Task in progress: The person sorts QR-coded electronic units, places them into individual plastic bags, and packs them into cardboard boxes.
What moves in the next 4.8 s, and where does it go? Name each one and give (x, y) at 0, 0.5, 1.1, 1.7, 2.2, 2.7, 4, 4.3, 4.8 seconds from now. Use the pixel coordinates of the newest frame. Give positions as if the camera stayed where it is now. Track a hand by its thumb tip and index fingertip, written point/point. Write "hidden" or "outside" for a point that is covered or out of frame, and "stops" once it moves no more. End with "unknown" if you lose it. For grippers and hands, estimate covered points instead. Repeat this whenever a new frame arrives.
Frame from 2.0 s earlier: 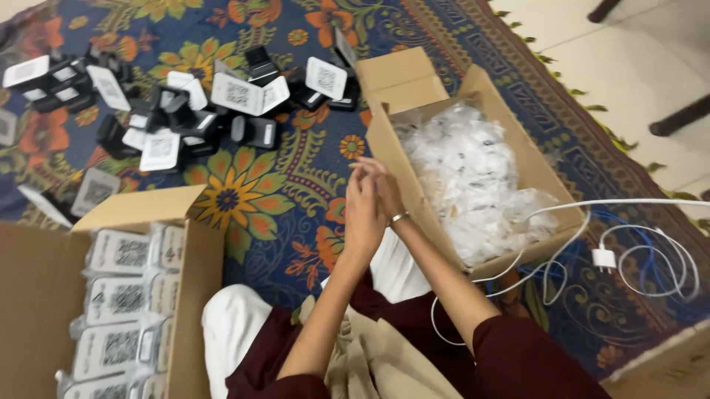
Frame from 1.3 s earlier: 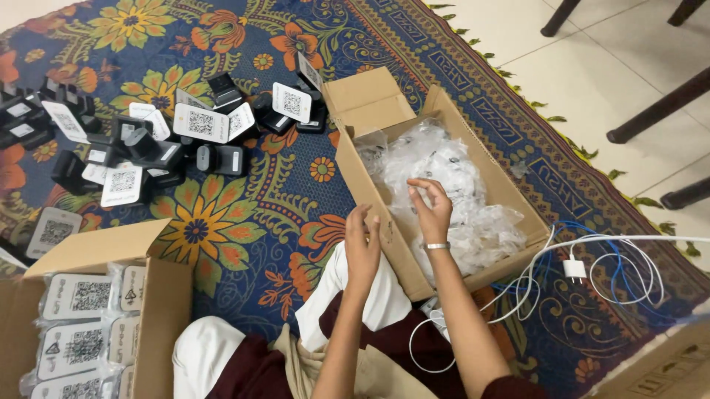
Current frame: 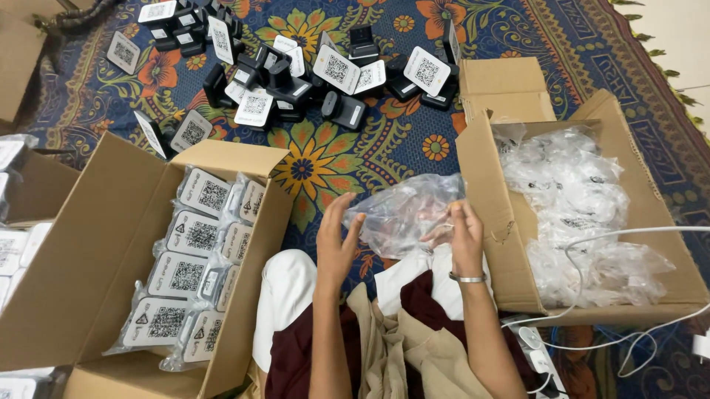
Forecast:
clear plastic bag: (405, 216) (399, 219) (399, 204) (421, 198) (415, 215) (400, 221) (244, 137) (248, 170) (257, 168)
black unit with white QR panel: (191, 133) (191, 133) (191, 133) (191, 133) (191, 133) (191, 133) (190, 146) (201, 148) (364, 157)
left hand: (362, 215)/(355, 197) (331, 210)/(335, 211) (326, 189)/(319, 176) (359, 213)/(359, 204) (406, 226)/(381, 199) (390, 235)/(392, 220) (246, 183)/(226, 166) (245, 198)/(226, 174) (232, 209)/(218, 186)
right hand: (456, 206)/(444, 210) (434, 246)/(418, 211) (451, 214)/(437, 189) (475, 207)/(464, 178) (464, 218)/(438, 186) (417, 221)/(398, 200) (188, 137)/(177, 130) (211, 139)/(201, 135) (378, 162)/(375, 152)

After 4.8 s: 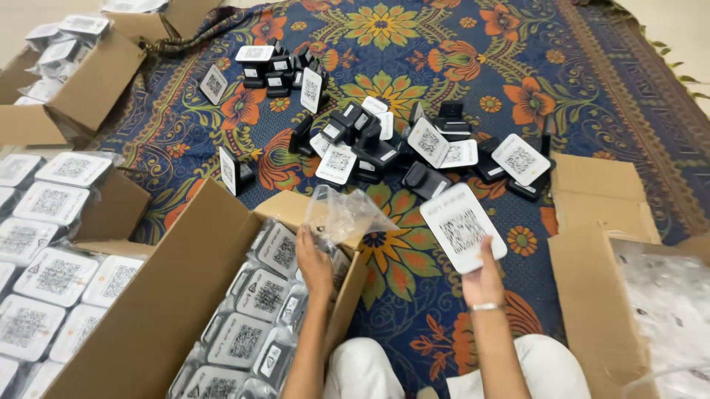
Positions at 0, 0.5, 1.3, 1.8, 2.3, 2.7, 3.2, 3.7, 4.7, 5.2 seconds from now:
clear plastic bag: (346, 215) (436, 251) (525, 330) (490, 321) (461, 326) (415, 324) (429, 330) (449, 312) (436, 332) (436, 341)
black unit with white QR panel: (463, 227) (588, 355) (544, 354) (503, 344) (465, 329) (416, 328) (425, 353) (439, 344) stops
left hand: (312, 251)/(305, 226) (422, 260)/(428, 243) (483, 343)/(506, 286) (469, 356)/(498, 305) (501, 368)/(530, 325) (451, 338)/(453, 293) (404, 309)/(422, 292) (399, 253)/(402, 246) (425, 304)/(428, 295) (451, 341)/(447, 319)
right hand: (483, 238)/(473, 224) (561, 327)/(543, 321) (592, 324)/(554, 312) (519, 317)/(509, 313) (472, 310)/(479, 311) (430, 304)/(432, 296) (436, 324)/(436, 304) (502, 296)/(491, 279) (444, 301)/(436, 296) (429, 303)/(424, 301)

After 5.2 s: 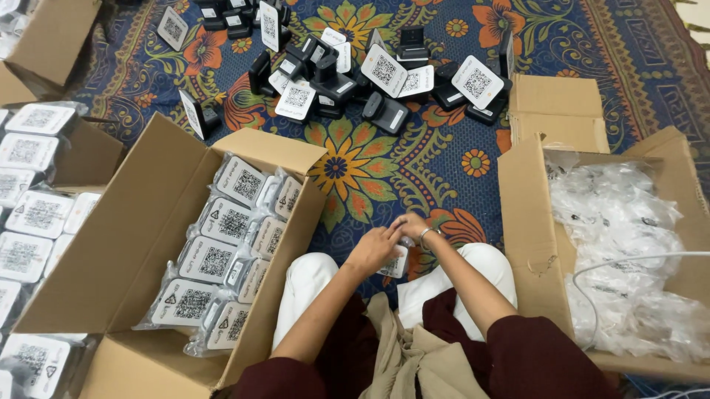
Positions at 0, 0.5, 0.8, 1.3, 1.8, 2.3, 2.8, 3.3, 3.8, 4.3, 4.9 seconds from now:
clear plastic bag: (394, 257) (400, 207) (345, 192) (238, 172) (260, 165) (244, 180) stops
black unit with white QR panel: (393, 262) (400, 207) (349, 193) (238, 172) (261, 165) (244, 180) stops
clear plastic bag: hidden hidden hidden hidden hidden hidden (578, 215) (589, 203) (459, 220) (434, 233) (391, 226)
crumpled clear plastic bag: hidden hidden hidden hidden hidden hidden hidden hidden (408, 205) (384, 236) hidden
left hand: (403, 254)/(399, 236) (378, 209)/(374, 216) (338, 218)/(331, 215) (257, 191)/(255, 191) (275, 178)/(268, 182) (334, 180)/(319, 164) (538, 244)/(547, 232) (524, 234)/(522, 220) (398, 210)/(396, 209) (395, 228)/(381, 216) (343, 221)/(347, 222)
right hand: (396, 231)/(392, 230) (405, 229)/(413, 221) (361, 212)/(366, 191) (310, 219)/(290, 187) (316, 222)/(285, 195) (323, 206)/(312, 185) (579, 243)/(578, 219) (586, 200)/(606, 205) (473, 213)/(475, 207) (454, 223)/(455, 215) (470, 218)/(455, 224)

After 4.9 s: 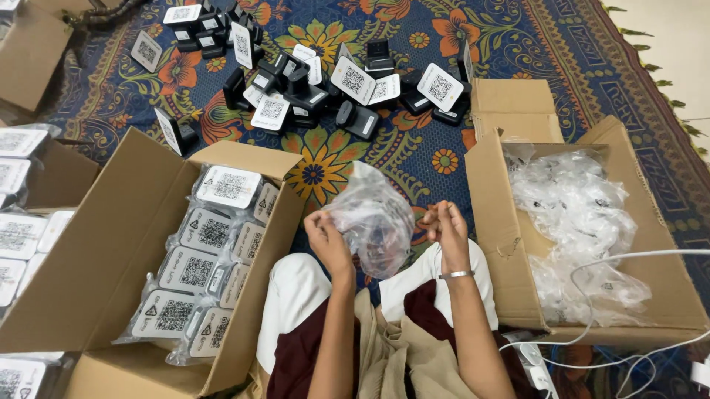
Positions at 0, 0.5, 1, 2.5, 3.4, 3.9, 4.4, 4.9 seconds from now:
clear plastic bag: (372, 216) (374, 209) (404, 210) (412, 216) (398, 209) (387, 197) (390, 196) (377, 196)
left hand: (325, 213)/(329, 215) (321, 214)/(326, 216) (345, 214)/(352, 219) (339, 196)/(344, 193) (334, 156)/(332, 159) (408, 204)/(384, 177) (366, 197)/(359, 187) (361, 208)/(362, 193)
right hand: (445, 204)/(432, 212) (421, 217)/(406, 219) (436, 213)/(420, 194) (462, 223)/(455, 194) (454, 215)/(439, 188) (455, 221)/(443, 188) (454, 189)/(425, 193) (364, 139)/(384, 111)

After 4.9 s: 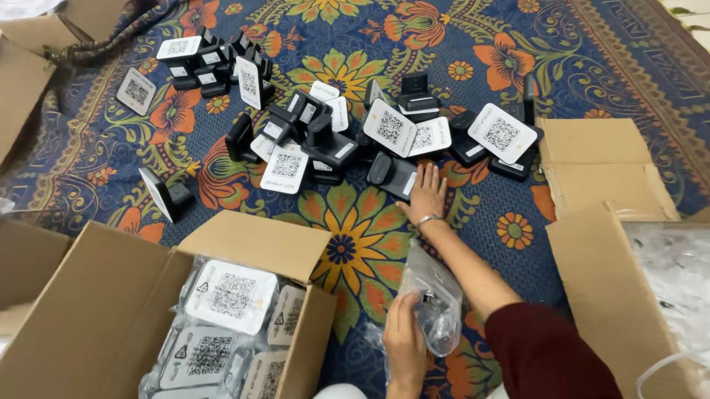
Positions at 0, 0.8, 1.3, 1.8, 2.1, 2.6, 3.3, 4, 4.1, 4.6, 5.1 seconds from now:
clear plastic bag: (433, 301) (405, 323) (383, 349) (409, 335) (452, 361) (466, 338) (406, 343) (473, 325) (470, 329) (460, 351) (464, 338)
black unit with white QR panel: (394, 176) (447, 305) (467, 324) (532, 364) outside outside outside (478, 351) (473, 354) (475, 396) (481, 398)
left hand: (410, 316)/(413, 298) (388, 312)/(376, 294) (353, 346)/(336, 319) (394, 337)/(409, 308) (432, 368)/(467, 333) (442, 356)/(476, 327) (438, 375)/(460, 336) outside outside (444, 354)/(449, 328) (419, 288)/(419, 282)
right hand: (398, 202)/(424, 169) (427, 326)/(460, 294) (463, 334)/(474, 322) (565, 351)/(527, 323) (589, 388)/(543, 350) (582, 392)/(536, 357) (491, 373)/(479, 350) (485, 346)/(481, 321) (476, 342)/(480, 317) (449, 321)/(445, 316) (518, 356)/(513, 339)

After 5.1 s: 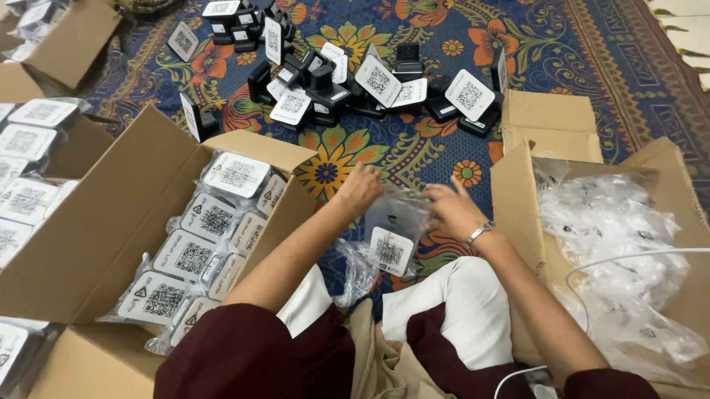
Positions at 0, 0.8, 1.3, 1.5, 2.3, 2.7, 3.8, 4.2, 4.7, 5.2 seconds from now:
clear plastic bag: (395, 227) (391, 237) (390, 243) (387, 250) (386, 200) (261, 216) (235, 207) (227, 210) (214, 215) (214, 215)
black unit with white QR panel: (389, 250) (386, 251) (387, 257) (385, 258) (384, 200) (261, 216) (235, 207) (227, 210) (214, 215) (214, 215)
crumpled clear plastic bag: (356, 272) (356, 272) (356, 272) (356, 272) (356, 272) (356, 272) (356, 272) (356, 272) (370, 274) (353, 245)
left hand: (370, 192)/(371, 189) (380, 205)/(378, 196) (385, 220)/(387, 208) (386, 219)/(377, 202) (356, 203)/(362, 203) (255, 246)/(257, 239) (242, 224)/(241, 226) (235, 228)/(212, 232) (364, 236)/(343, 220) (361, 244)/(334, 217)
right hand: (427, 235)/(427, 226) (414, 230)/(411, 224) (400, 216)/(394, 214) (390, 228)/(386, 228) (407, 228)/(411, 217) (282, 234)/(283, 209) (252, 258)/(252, 249) (252, 261)/(250, 251) (373, 273)/(393, 239) (379, 233)/(379, 217)

